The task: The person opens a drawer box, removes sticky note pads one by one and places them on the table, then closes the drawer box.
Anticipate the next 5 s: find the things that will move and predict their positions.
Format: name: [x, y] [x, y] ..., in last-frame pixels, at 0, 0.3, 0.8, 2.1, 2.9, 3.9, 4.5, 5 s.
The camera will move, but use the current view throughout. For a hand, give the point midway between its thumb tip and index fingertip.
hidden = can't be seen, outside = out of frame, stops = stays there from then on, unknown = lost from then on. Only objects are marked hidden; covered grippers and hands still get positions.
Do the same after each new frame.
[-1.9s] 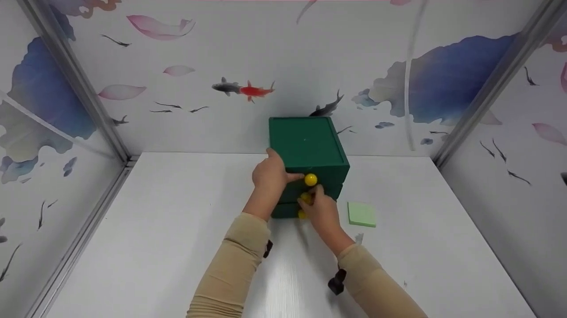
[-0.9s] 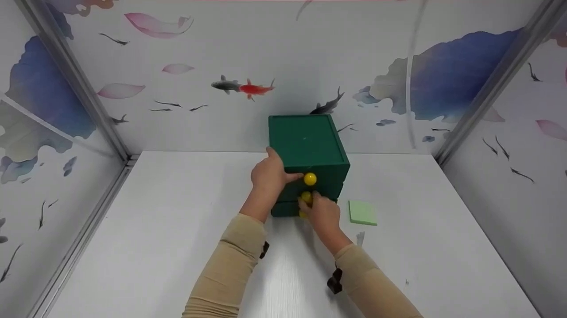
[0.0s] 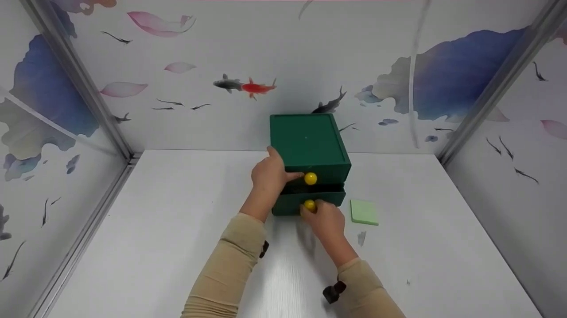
green drawer with yellow knob: [309, 197] [310, 200] [311, 201] [311, 204] [313, 209] [314, 215] [314, 219] [314, 221]
right hand: [311, 212] [313, 217] [315, 219] [316, 219] [315, 228] [315, 242] [315, 249] [315, 254]

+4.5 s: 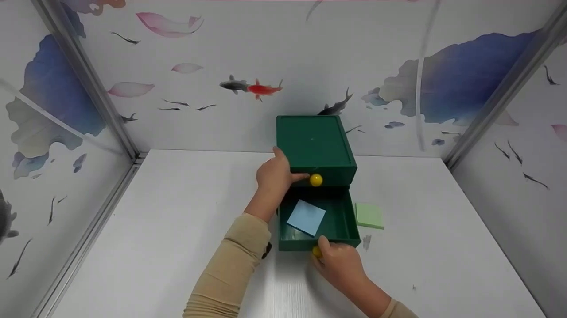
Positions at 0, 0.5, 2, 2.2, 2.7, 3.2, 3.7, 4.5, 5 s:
blue sticky note pad: [307, 217] [307, 217] [307, 217] [307, 217] [307, 217] [307, 217] [307, 217] [302, 231] [304, 239]
right hand: [320, 253] [320, 257] [327, 259] [330, 247] [321, 229] [317, 212] [311, 216] [314, 231] [313, 234]

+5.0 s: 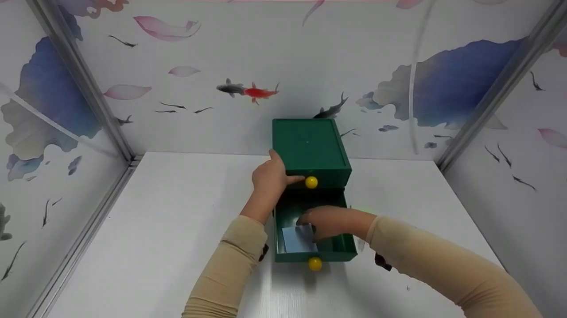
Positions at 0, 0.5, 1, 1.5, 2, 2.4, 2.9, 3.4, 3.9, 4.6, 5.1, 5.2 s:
blue sticky note pad: [299, 239] [300, 241] [300, 241] [299, 242] [299, 241] [300, 241] [302, 241] [302, 241] [313, 237] [338, 222] [357, 215] [364, 214]
right hand: [309, 235] [310, 236] [309, 237] [307, 236] [307, 235] [308, 235] [312, 235] [314, 233] [323, 226] [349, 214] [370, 208] [375, 208]

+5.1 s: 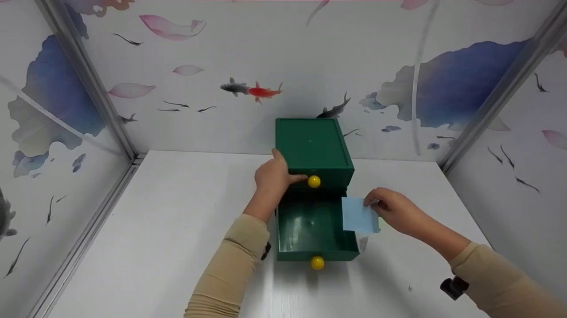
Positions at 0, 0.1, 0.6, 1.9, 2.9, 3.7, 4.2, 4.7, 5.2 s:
blue sticky note pad: [360, 215] [366, 214] [384, 212] [400, 219] stops
right hand: [372, 208] [378, 207] [395, 208] [412, 211] [408, 212] [409, 213] [406, 214] [391, 221] [375, 230]

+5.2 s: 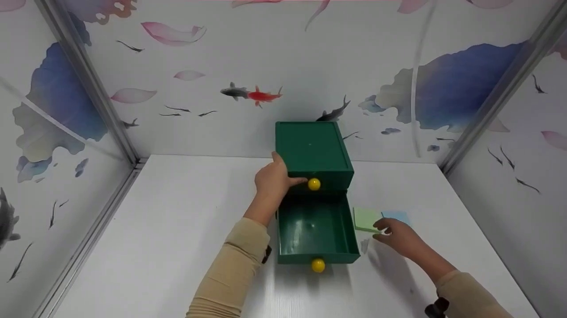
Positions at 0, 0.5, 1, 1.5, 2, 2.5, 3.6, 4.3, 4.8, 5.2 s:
green drawer with yellow knob: [317, 231] [317, 231] [317, 231] [317, 231] [316, 231] [317, 230] [314, 222] [314, 216] stops
right hand: [376, 232] [366, 241] [362, 247] [362, 252] [361, 253] [362, 249] [357, 236] [356, 224] [356, 221] [354, 216]

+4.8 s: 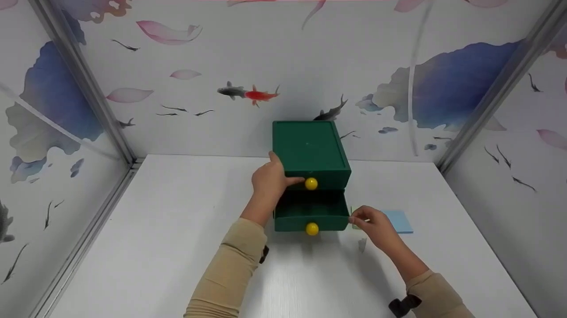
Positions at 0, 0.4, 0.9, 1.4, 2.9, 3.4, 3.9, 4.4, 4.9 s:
green drawer with yellow knob: [311, 213] [310, 211] [309, 208] [309, 204] [309, 199] stops
right hand: [353, 220] [352, 215] [351, 209] [349, 204] [345, 194] [343, 197] [327, 214] [315, 223] [309, 223]

